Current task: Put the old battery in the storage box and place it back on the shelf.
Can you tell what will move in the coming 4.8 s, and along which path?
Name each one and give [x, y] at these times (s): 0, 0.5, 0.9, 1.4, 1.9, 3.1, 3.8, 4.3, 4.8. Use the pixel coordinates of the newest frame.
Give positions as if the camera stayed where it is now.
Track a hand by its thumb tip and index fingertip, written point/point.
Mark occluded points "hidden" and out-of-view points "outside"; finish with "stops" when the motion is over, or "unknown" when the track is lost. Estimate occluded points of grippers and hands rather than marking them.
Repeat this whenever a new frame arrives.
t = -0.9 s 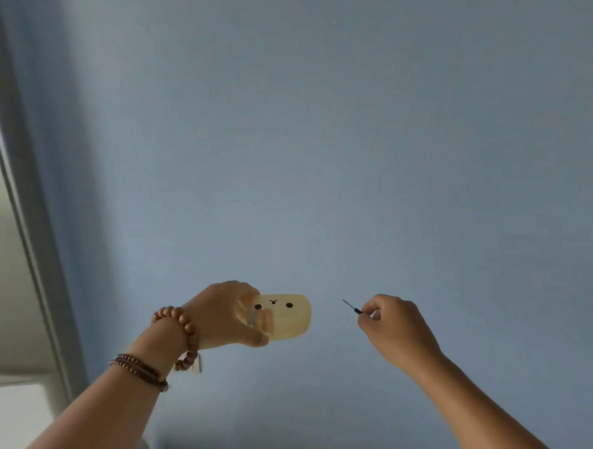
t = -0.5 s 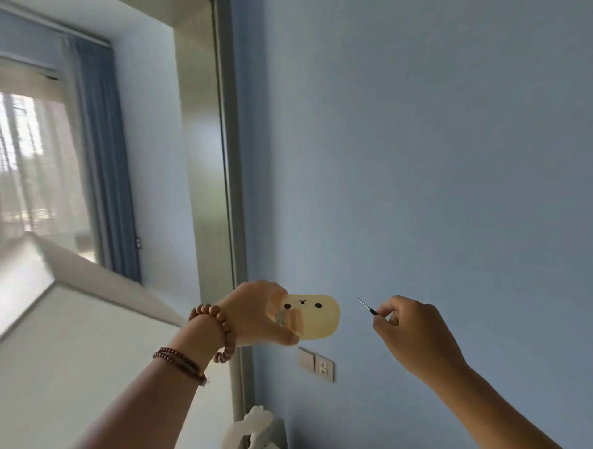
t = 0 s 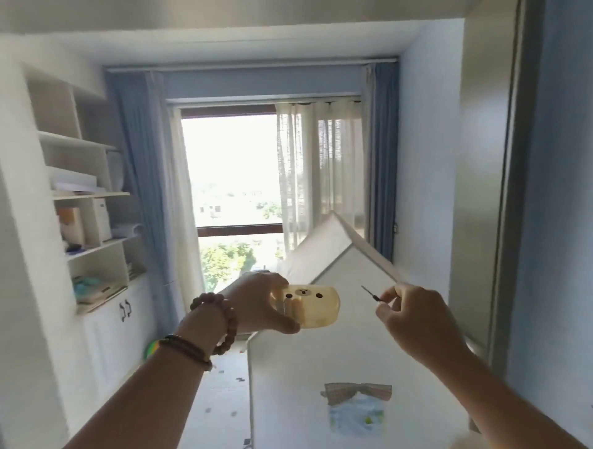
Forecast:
translucent yellow bear storage box: [309, 306] [108, 318] [88, 302] [127, 261] [142, 244] [167, 228] [134, 226] [119, 229] [115, 235]
small black screwdriver: [375, 297] [181, 298] [152, 286] [171, 254] [175, 242] [188, 225] [148, 224] [128, 228] [119, 235]
left hand: [300, 327]/[292, 291] [89, 342]/[94, 298] [72, 319]/[78, 286] [119, 271]/[118, 253] [137, 250]/[137, 238] [166, 231]/[163, 226] [138, 228]/[130, 226] [124, 232]/[115, 229] [118, 237]/[109, 234]
right hand: [379, 305]/[380, 304] [184, 302]/[186, 301] [153, 288]/[156, 288] [173, 257]/[173, 257] [175, 243]/[176, 244] [189, 226]/[189, 227] [150, 224]/[148, 226] [130, 227]/[128, 229] [120, 233]/[120, 236]

